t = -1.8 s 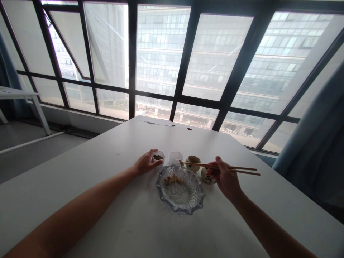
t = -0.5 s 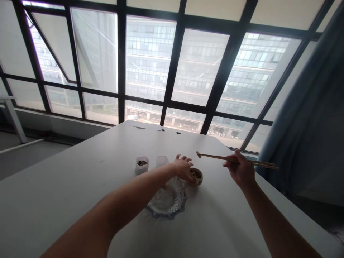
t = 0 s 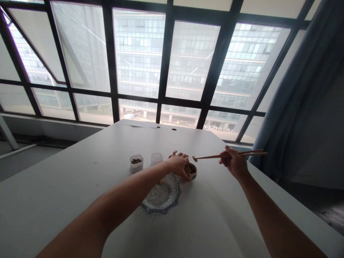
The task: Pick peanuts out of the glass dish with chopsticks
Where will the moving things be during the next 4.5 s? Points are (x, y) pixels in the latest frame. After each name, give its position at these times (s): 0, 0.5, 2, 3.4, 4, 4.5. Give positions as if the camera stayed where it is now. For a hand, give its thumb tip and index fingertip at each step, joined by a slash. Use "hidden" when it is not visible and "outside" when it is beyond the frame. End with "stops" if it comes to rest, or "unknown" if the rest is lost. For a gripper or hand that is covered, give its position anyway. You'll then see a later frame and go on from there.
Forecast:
pair of wooden chopsticks: (231, 155) (208, 158) (187, 175) (192, 188) (226, 159) (186, 181)
left hand: (189, 181)/(190, 164) (167, 154)/(166, 151) (139, 157)/(138, 154) (141, 168)/(141, 154) stops
right hand: (224, 146)/(221, 154) (198, 151)/(197, 162) (184, 164)/(182, 173) (182, 175)/(177, 182) (210, 149)/(208, 158) (172, 175)/(176, 188)

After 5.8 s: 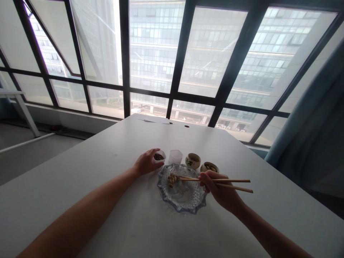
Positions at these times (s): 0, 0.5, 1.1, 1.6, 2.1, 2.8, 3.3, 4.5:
pair of wooden chopsticks: (215, 182) (220, 172) (229, 191) (238, 177) (233, 176) (219, 181) (218, 183) (268, 160)
peanut: hidden (180, 170) (185, 162) (199, 152) hidden hidden hidden hidden
left hand: (162, 163)/(160, 150) (162, 163)/(160, 150) (162, 163)/(160, 150) (162, 163)/(160, 151) (162, 163)/(160, 151) (162, 163)/(161, 151) (162, 163)/(161, 151) (216, 182)/(210, 164)
right hand: (201, 174)/(201, 184) (214, 163)/(209, 171) (212, 179)/(208, 182) (225, 164)/(220, 169) (222, 164)/(215, 173) (206, 174)/(204, 184) (205, 175)/(204, 186) (256, 150)/(249, 160)

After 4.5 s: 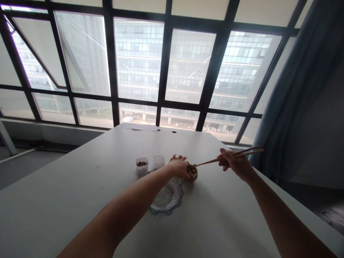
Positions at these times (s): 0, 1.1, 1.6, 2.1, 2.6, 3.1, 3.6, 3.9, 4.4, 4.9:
pair of wooden chopsticks: (230, 157) (189, 180) (184, 187) (186, 186) (183, 188) (189, 177) (190, 171) (190, 170) (199, 184) (206, 169)
peanut: hidden hidden hidden hidden hidden (154, 174) (157, 167) (156, 167) (161, 161) hidden
left hand: (194, 182)/(190, 166) (147, 156)/(145, 153) (141, 163)/(141, 159) stops
right hand: (219, 149)/(218, 158) (178, 171)/(177, 184) (171, 184)/(175, 194) (172, 182)/(177, 191) (170, 185)/(175, 192) (180, 169)/(179, 178) (186, 162)/(186, 170) (187, 162)/(184, 169) (183, 175)/(181, 179) (193, 161)/(192, 168)

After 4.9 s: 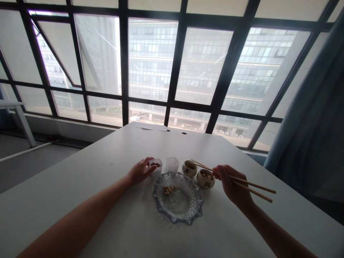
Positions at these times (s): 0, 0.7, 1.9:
pair of wooden chopsticks: (233, 178) (206, 196) (215, 178)
right hand: (217, 168)/(213, 175) (192, 189)/(196, 202) (210, 167)/(205, 175)

